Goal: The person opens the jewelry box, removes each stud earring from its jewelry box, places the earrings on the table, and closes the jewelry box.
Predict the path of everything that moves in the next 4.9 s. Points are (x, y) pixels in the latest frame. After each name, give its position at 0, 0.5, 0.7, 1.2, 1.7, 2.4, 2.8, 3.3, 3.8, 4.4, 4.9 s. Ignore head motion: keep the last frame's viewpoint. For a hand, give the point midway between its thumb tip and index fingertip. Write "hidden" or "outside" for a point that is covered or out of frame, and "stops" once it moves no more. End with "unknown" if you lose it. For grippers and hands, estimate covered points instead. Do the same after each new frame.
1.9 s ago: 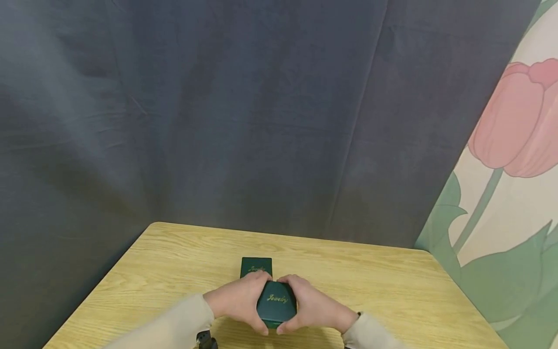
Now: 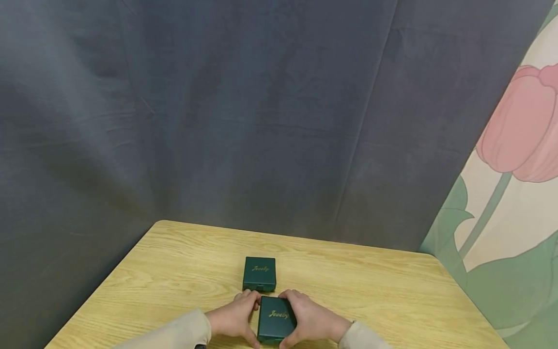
green jewelry box lid with gold lettering: (277, 318) (277, 318) (277, 318) (277, 320) (277, 320) (278, 319) (279, 317) (301, 270) (335, 270) (337, 281) (338, 280)
right hand: (283, 319) (278, 312) (272, 317) (268, 327) (267, 326) (267, 325) (268, 323) (295, 272) (329, 269) (331, 280) (315, 260)

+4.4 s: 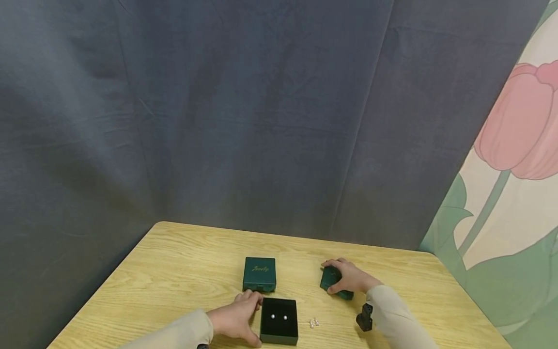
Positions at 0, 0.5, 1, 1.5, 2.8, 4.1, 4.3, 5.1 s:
small silver stud earring: (285, 318) (285, 318) (285, 318) (285, 318) (285, 317) (309, 309) stops
right hand: (331, 279) (315, 260) (292, 303) (290, 315) (290, 318) (316, 310) (315, 312) (309, 293)

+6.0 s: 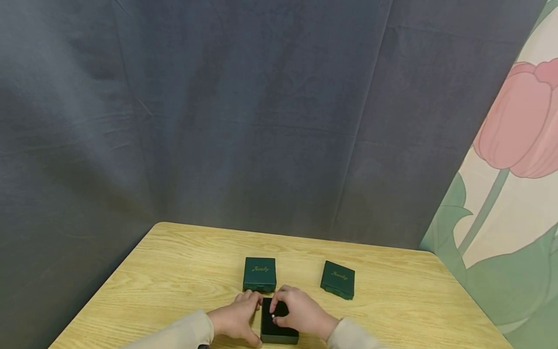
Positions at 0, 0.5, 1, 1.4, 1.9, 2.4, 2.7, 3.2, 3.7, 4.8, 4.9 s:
green jewelry box lid with gold lettering: (338, 278) (338, 278) (338, 278) (338, 278) (338, 278) (338, 278) (338, 278) (338, 278) (338, 278) (324, 282) (318, 280)
small silver stud earring: (273, 316) (273, 315) (290, 290) (309, 298) (312, 310) stops
right hand: (277, 319) (278, 318) (296, 290) (316, 299) (319, 310) (321, 312) (321, 312) (319, 312) (326, 267) (319, 277) (312, 275)

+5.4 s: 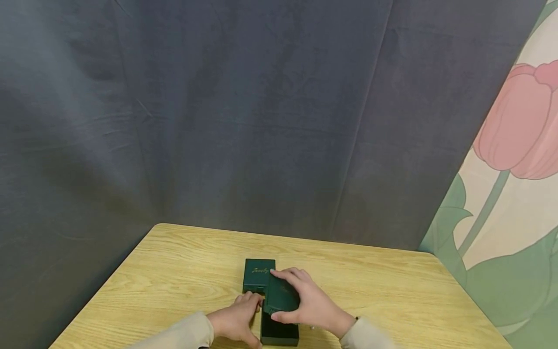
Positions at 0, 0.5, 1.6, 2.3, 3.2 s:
green jewelry box lid with gold lettering: (282, 295) (278, 316) (277, 321) (278, 321) (286, 313)
left hand: (271, 325) (270, 322) (270, 326) (270, 325) (277, 313)
right hand: (277, 291) (269, 313) (269, 317) (270, 323) (286, 313)

